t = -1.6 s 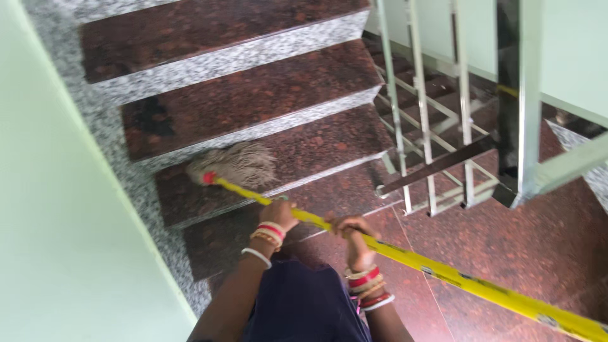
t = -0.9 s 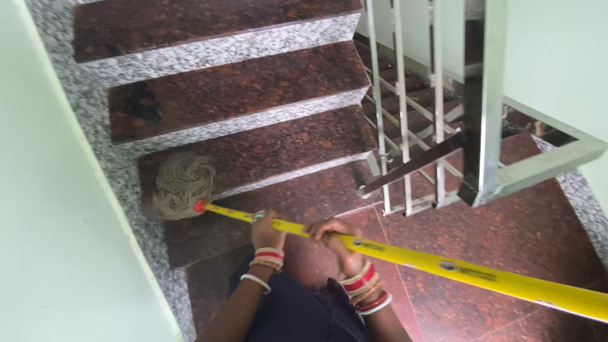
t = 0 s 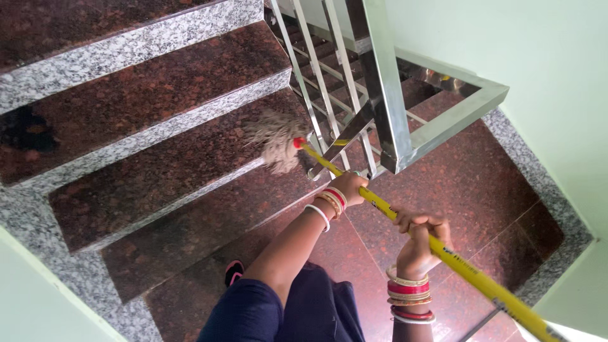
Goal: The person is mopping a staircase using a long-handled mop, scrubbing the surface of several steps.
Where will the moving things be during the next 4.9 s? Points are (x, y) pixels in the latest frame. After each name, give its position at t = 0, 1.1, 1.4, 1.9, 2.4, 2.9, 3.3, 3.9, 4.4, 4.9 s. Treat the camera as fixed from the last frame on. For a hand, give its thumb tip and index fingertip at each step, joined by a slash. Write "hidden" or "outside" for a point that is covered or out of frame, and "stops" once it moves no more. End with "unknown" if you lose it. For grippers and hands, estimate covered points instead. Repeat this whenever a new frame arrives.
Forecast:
yellow-handled string mop: (372, 199) (202, 209) (172, 203) (171, 214) (310, 172) (359, 175) (309, 188) (169, 241) (247, 234) (298, 214)
left hand: (362, 192)/(358, 193) (210, 219)/(208, 213) (188, 201)/(188, 196) (182, 204)/(171, 203) (303, 165)/(303, 151) (353, 173)/(353, 170) (307, 186)/(306, 182) (179, 233)/(173, 231) (248, 227)/(244, 225) (295, 214)/(293, 210)
right hand: (419, 222)/(415, 221) (279, 181)/(263, 180) (240, 195)/(222, 199) (232, 216)/(219, 213) (376, 203)/(362, 197) (406, 214)/(400, 214) (376, 233)/(364, 228) (225, 234)/(214, 243) (300, 235)/(289, 239) (443, 189)/(424, 191)

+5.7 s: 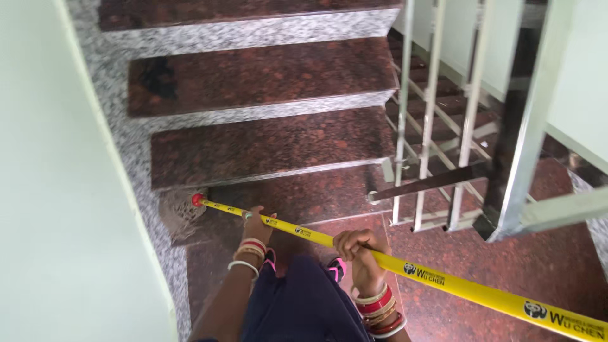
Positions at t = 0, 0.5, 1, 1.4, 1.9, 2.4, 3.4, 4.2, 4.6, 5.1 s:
yellow-handled string mop: (278, 224) (381, 238) (455, 265) (393, 279) (251, 288) (291, 292) (375, 309) (216, 299) (293, 306) (447, 306)
left hand: (278, 216)/(266, 209) (365, 224)/(350, 204) (436, 258)/(417, 250) (376, 266)/(372, 263) (248, 267)/(244, 263) (286, 265)/(283, 264) (362, 289)/(360, 285) (224, 274)/(219, 273) (291, 278)/(284, 276) (422, 279)/(418, 272)
right hand: (358, 249)/(351, 248) (516, 315)/(503, 306) outside outside outside outside outside outside outside outside

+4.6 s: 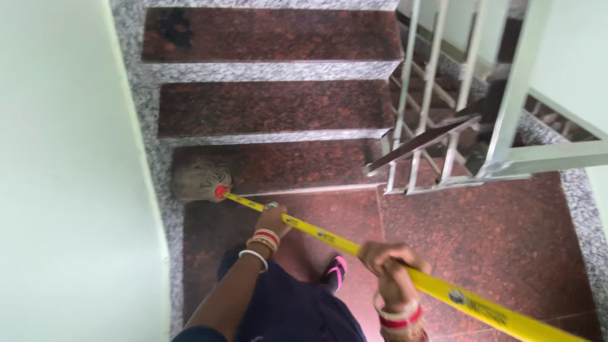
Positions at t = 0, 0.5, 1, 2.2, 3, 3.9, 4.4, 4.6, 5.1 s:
yellow-handled string mop: (295, 223) (436, 232) (432, 242) (240, 246) (291, 208) (304, 270) (356, 275) (333, 264) (315, 230)
left hand: (291, 218)/(284, 216) (414, 226)/(411, 221) (410, 239)/(406, 237) (257, 240)/(248, 233) (291, 201)/(283, 197) (289, 240)/(279, 244) (328, 250)/(322, 250) (311, 247)/(300, 244) (289, 212)/(281, 211)
right hand: (390, 263)/(380, 261) outside/(592, 316) outside/(607, 304) (243, 257)/(237, 256) (335, 196)/(331, 194) (370, 325)/(374, 322) (435, 313)/(432, 313) (390, 287)/(383, 285) (372, 234)/(378, 240)

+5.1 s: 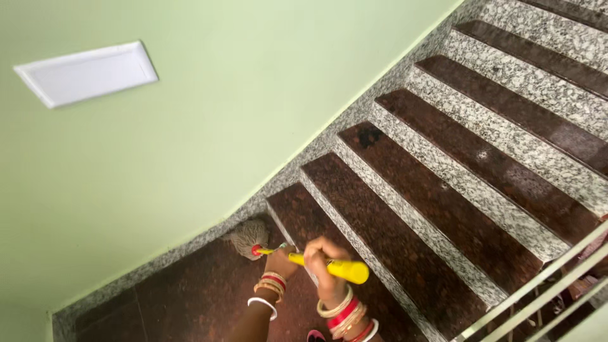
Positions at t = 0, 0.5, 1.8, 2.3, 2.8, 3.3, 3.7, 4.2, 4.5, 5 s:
yellow-handled string mop: (295, 258) (280, 234) outside (148, 324) (272, 226) (260, 274) outside outside outside (210, 289)
left hand: (299, 255)/(296, 250) (283, 237)/(278, 231) outside (160, 294)/(146, 302) (293, 234)/(278, 226) (273, 272)/(269, 270) outside outside outside (217, 281)/(217, 274)
right hand: (313, 252)/(311, 260) (289, 203)/(287, 207) outside outside (251, 178)/(252, 187) (227, 235)/(225, 243) outside outside outside (227, 275)/(220, 282)

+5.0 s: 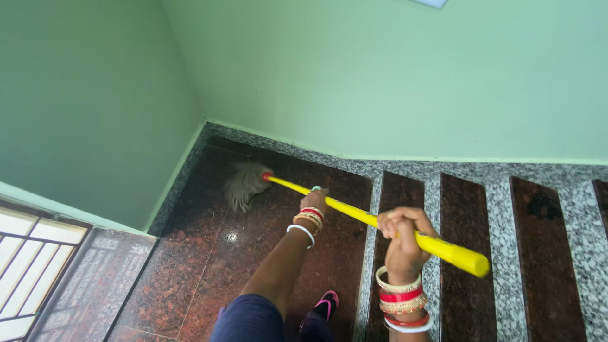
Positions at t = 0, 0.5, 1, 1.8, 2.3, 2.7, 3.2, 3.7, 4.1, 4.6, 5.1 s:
yellow-handled string mop: (335, 204) (354, 217) (279, 206) (315, 223) (387, 269) (377, 292) (376, 252) (447, 328) outside (397, 314) (280, 282)
left hand: (325, 198)/(327, 194) (346, 225)/(350, 212) (275, 206)/(280, 198) (315, 221)/(309, 201) (382, 265)/(380, 252) (373, 283)/(373, 279) (366, 251)/(377, 236) (416, 320)/(423, 302) outside (375, 296)/(381, 293) (275, 273)/(273, 268)
right hand: (398, 218)/(392, 218) (413, 240)/(408, 236) (311, 229)/(305, 230) (339, 246)/(335, 248) (416, 302)/(411, 301) (388, 335)/(387, 335) (371, 278)/(371, 281) outside outside outside (369, 334)/(357, 333)

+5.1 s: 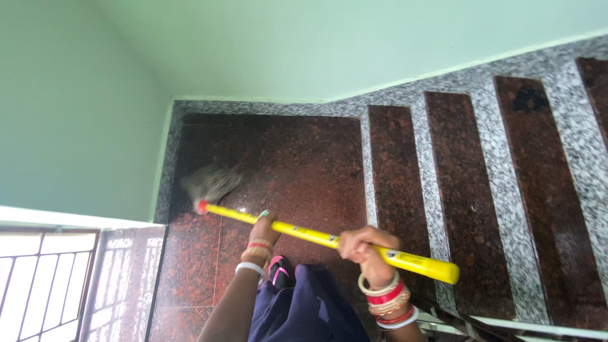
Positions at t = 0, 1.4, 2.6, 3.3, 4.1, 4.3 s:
yellow-handled string mop: (283, 228) (434, 291) (260, 243) (312, 297) (433, 318) (397, 303)
left hand: (280, 226)/(277, 221) (405, 278)/(412, 273) (256, 237)/(254, 231) (298, 267)/(294, 266) (406, 296)/(410, 283) (377, 281)/(374, 271)
right hand: (367, 244)/(357, 247) outside (322, 265)/(326, 271) outside outside outside

